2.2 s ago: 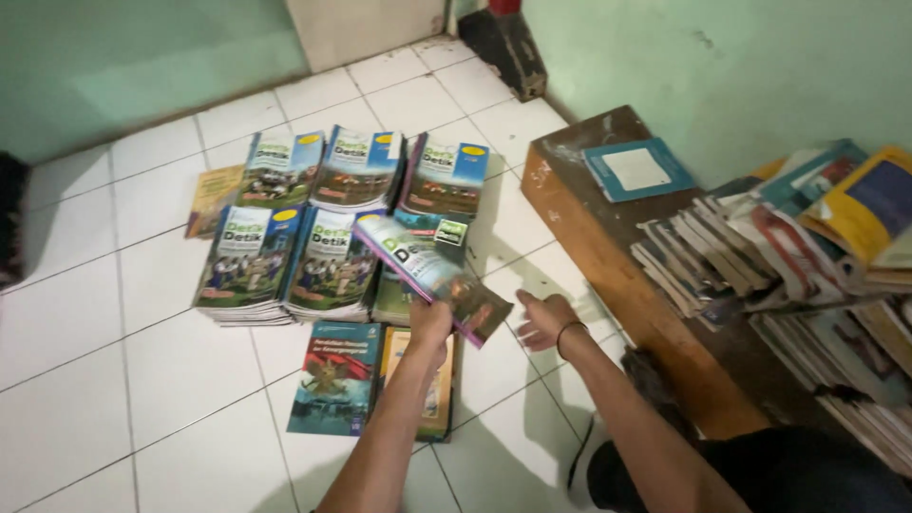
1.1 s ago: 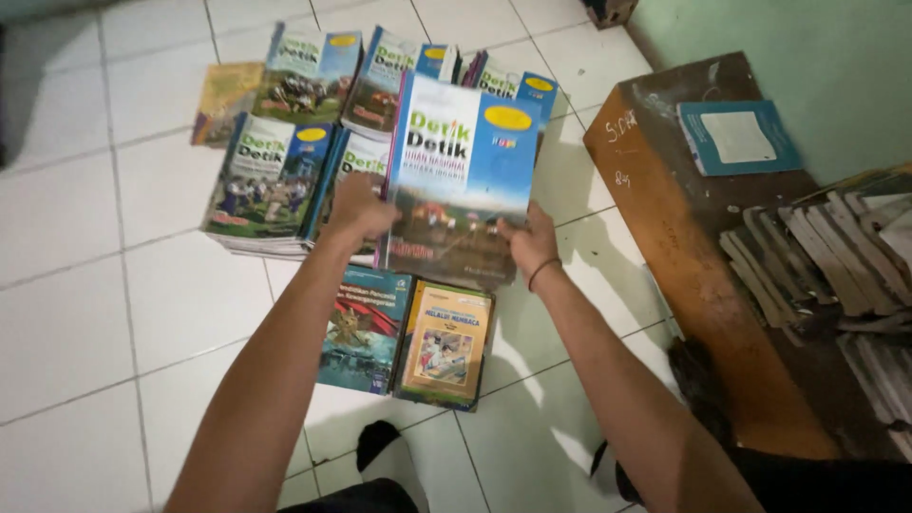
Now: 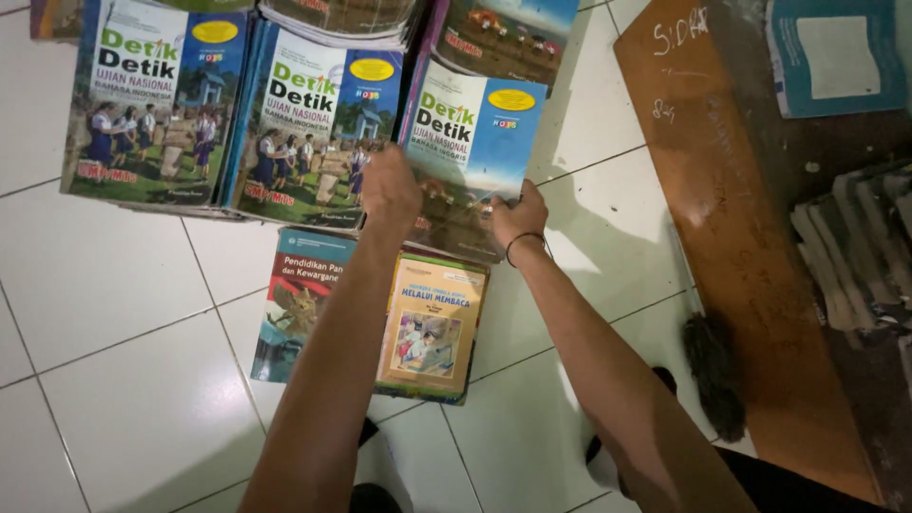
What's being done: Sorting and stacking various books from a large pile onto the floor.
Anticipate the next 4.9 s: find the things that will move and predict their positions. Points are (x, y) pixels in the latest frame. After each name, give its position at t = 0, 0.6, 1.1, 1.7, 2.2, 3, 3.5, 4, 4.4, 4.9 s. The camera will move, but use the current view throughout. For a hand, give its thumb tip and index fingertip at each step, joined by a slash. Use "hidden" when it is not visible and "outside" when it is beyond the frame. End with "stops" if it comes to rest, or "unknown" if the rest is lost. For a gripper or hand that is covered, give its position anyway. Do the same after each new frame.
Detik Detik English exam book with purple spine: (467, 160) (463, 167) (465, 163) (456, 184) stops
teal Pendidikan Pancasila textbook: (836, 54) (836, 54) (836, 54) (796, 86) (763, 112) (778, 130) (809, 115) (863, 88) (842, 76) (727, 104)
left hand: (398, 165)/(396, 168) (403, 167)/(391, 148) (455, 193)/(431, 136) (573, 151)/(569, 116) (737, 109)/(735, 77) (745, 104)/(754, 79) (761, 78)/(786, 44) (858, 96)/(890, 13) (797, 134)/(812, 92) (649, 197)/(664, 145)
right hand: (493, 200)/(507, 194) (490, 206)/(521, 197) (674, 131)/(704, 103) (736, 81)/(791, 78) (736, 126)/(786, 96) (770, 112)/(789, 98) unknown

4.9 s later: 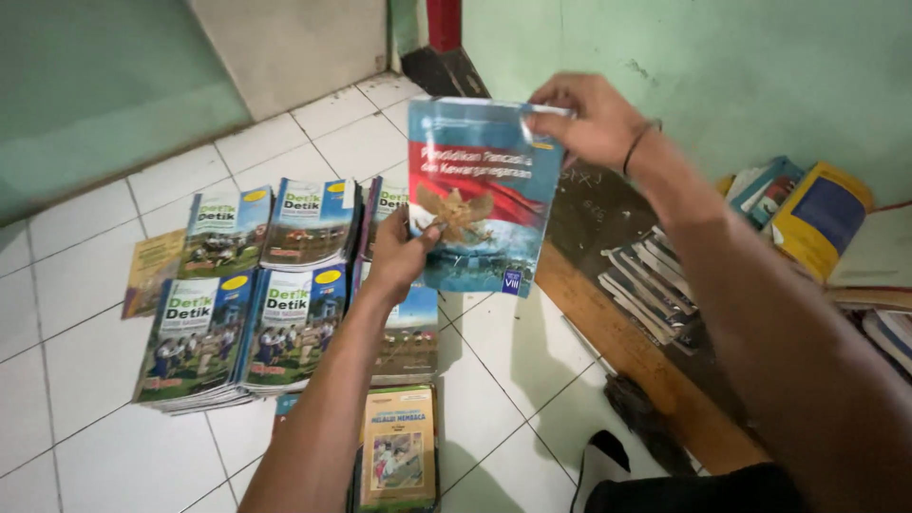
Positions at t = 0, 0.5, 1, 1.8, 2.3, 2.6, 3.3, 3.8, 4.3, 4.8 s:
teal Pendidikan Pancasila textbook: (480, 197) (394, 269) (334, 343) (321, 448) (324, 444) (318, 431) (323, 439) stops
left hand: (433, 234)/(432, 215) (365, 304)/(359, 300) (305, 370)/(299, 365) (287, 468)/(287, 469) (297, 461)/(288, 466) (292, 444)/(277, 449) (281, 441)/(262, 442) (335, 391)/(316, 378) (556, 322)/(527, 297) (705, 258)/(685, 245)
right hand: (538, 128)/(533, 108) (439, 273)/(449, 261) (375, 348)/(383, 339) (349, 442)/(361, 439) (351, 443)/(359, 443) (341, 439)/(349, 431) (342, 432)/(346, 405) (415, 365)/(417, 331) (644, 294)/(643, 260) (823, 314)/(808, 304)

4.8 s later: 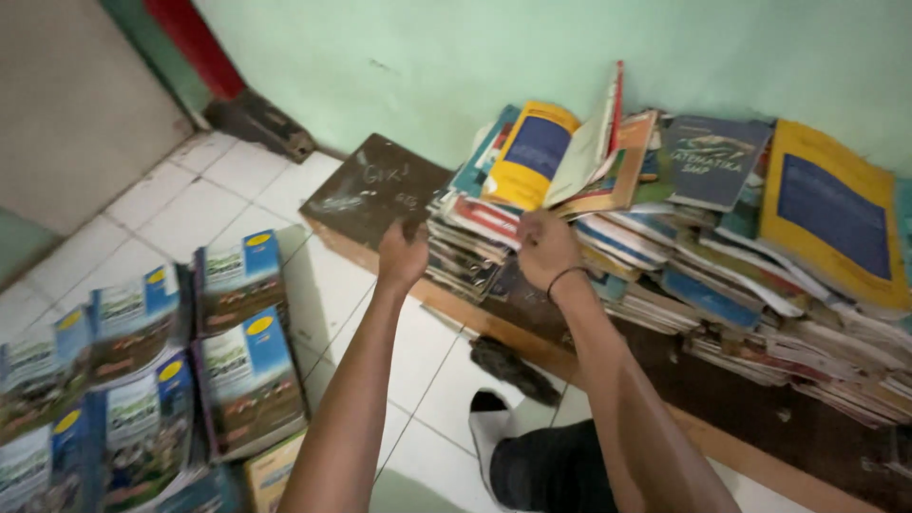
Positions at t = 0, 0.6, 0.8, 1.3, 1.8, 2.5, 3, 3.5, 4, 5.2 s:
teal Pendidikan Pancasila textbook: (487, 151) (487, 151) (487, 151) (493, 143) (500, 135) (496, 159) (464, 178) (422, 197) (387, 258) (250, 248)
white book with red top edge: (589, 145) (589, 145) (589, 145) (589, 145) (589, 145) (585, 151) (589, 166) stops
thin orange book with green picture: (623, 168) (623, 168) (623, 168) (623, 168) (623, 168) (617, 179) (613, 187) (613, 187) (613, 187) hidden
left hand: (425, 227)/(418, 219) (465, 180)/(451, 181) (478, 181)/(465, 175) (495, 185)/(480, 185) (493, 172)/(490, 174) (464, 150)/(457, 161) (432, 135)/(426, 141) (409, 148)/(404, 140) (377, 207)/(373, 204) (160, 358)/(150, 350)
right hand: (522, 238)/(513, 234) (530, 254)/(518, 238) (528, 254)/(517, 239) (517, 239)/(510, 223) (507, 237)/(507, 221) (527, 231)/(562, 194) (512, 241)/(518, 223) (468, 205)/(497, 147) (423, 272)/(438, 256) (261, 301)/(279, 255)

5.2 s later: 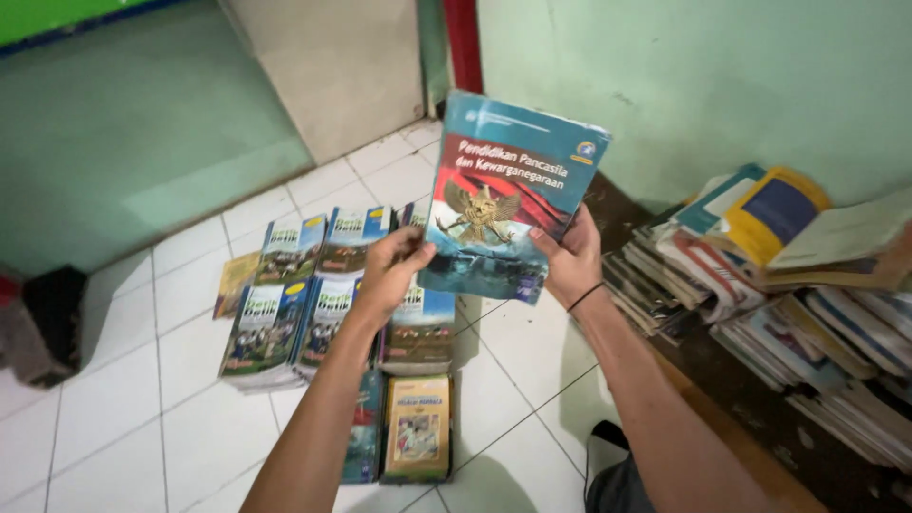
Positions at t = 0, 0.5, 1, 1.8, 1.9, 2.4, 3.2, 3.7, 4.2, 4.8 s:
teal Pendidikan Pancasila textbook: (506, 197) (427, 237) (352, 304) (335, 394) (335, 398) (340, 418) (348, 412) (340, 405) stops
left hand: (439, 247)/(429, 240) (381, 281)/(370, 272) (321, 341)/(314, 341) (301, 412)/(297, 408) (297, 421)/(297, 415) (303, 442)/(305, 437) (315, 426)/(308, 425) (311, 398)/(308, 400) (327, 374)/(324, 368) (398, 306)/(394, 297)
right hand: (521, 233)/(549, 203) (448, 262)/(466, 231) (378, 311)/(392, 289) (353, 389)/(359, 376) (352, 399)/(358, 387) (359, 420)/(364, 412) (368, 413)/(375, 408) (371, 408)/(375, 409) (385, 362)/(387, 362) (464, 286)/(462, 279)

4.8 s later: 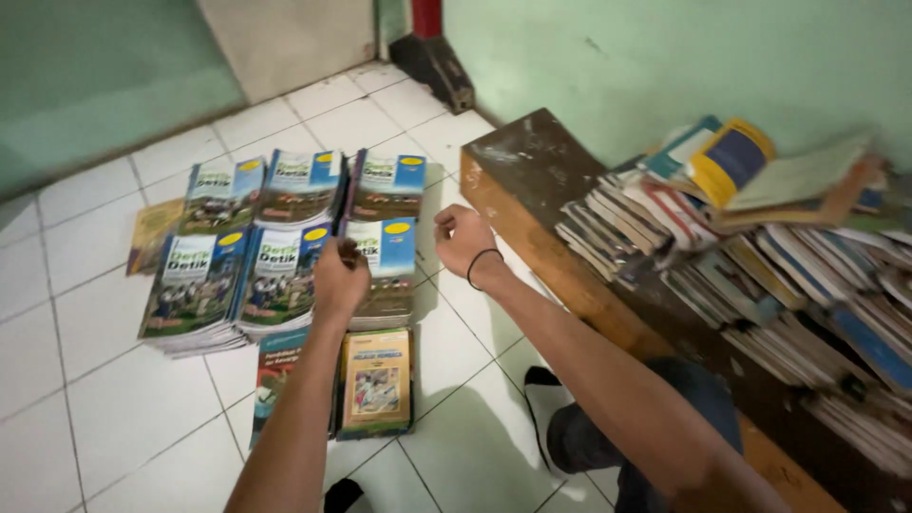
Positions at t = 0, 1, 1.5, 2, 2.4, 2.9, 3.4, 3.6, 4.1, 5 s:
white book with red top edge: (801, 174) (801, 174) (801, 174) (812, 175) (802, 173) (794, 189) (778, 179) (747, 178) (578, 176) (399, 286)
thin orange book with green picture: (834, 197) (834, 197) (834, 197) (849, 199) (829, 202) (847, 195) (869, 185) (880, 181) (880, 181) hidden
left hand: (363, 258)/(356, 248) (681, 209)/(671, 210) (712, 227)/(722, 190) (805, 225)/(801, 183) (812, 208)/(797, 189) (783, 213)/(803, 191) (768, 252)/(810, 205) (756, 222)/(750, 169) (559, 166)/(547, 176) (373, 294)/(367, 302)
right hand: (438, 232)/(434, 226) (876, 220)/(875, 200) (906, 231)/(907, 216) (901, 237)/(905, 225) (899, 229)/(904, 219) (892, 189)/(863, 202) (815, 192)/(842, 192) (796, 188)/(859, 174) (623, 184)/(632, 175) (415, 285)/(420, 277)

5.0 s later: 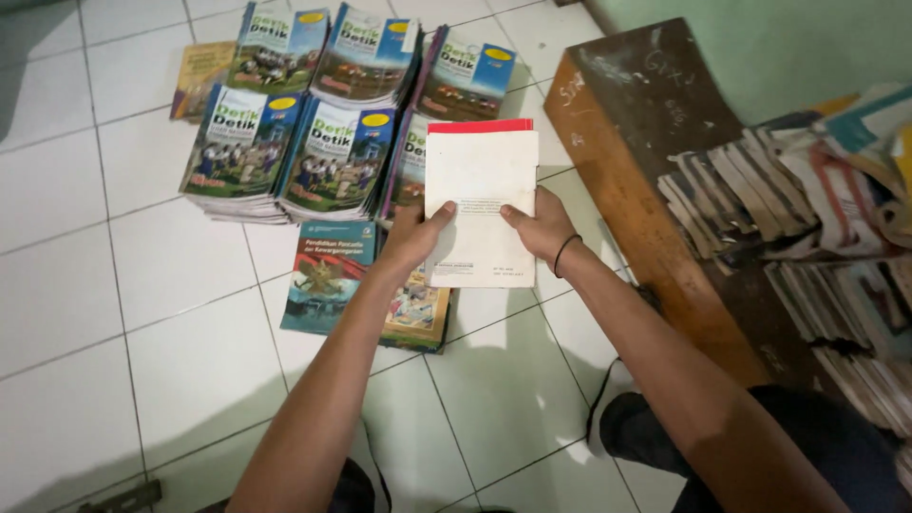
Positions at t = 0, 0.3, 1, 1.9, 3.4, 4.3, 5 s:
white book with red top edge: (480, 204) (438, 216) (412, 272) (410, 274) (412, 272) (432, 299) (432, 299)
left hand: (457, 208)/(444, 212) (415, 228)/(406, 223) (396, 276)/(379, 273) (395, 275)/(383, 280) (409, 273)/(377, 264) (432, 231)/(411, 203) (669, 222)/(645, 163)
right hand: (505, 211)/(510, 202) (459, 221)/(471, 211) (428, 277)/(443, 275) (421, 277)/(443, 269) (429, 295)/(443, 265) (465, 241)/(475, 209) (768, 210)/(807, 163)

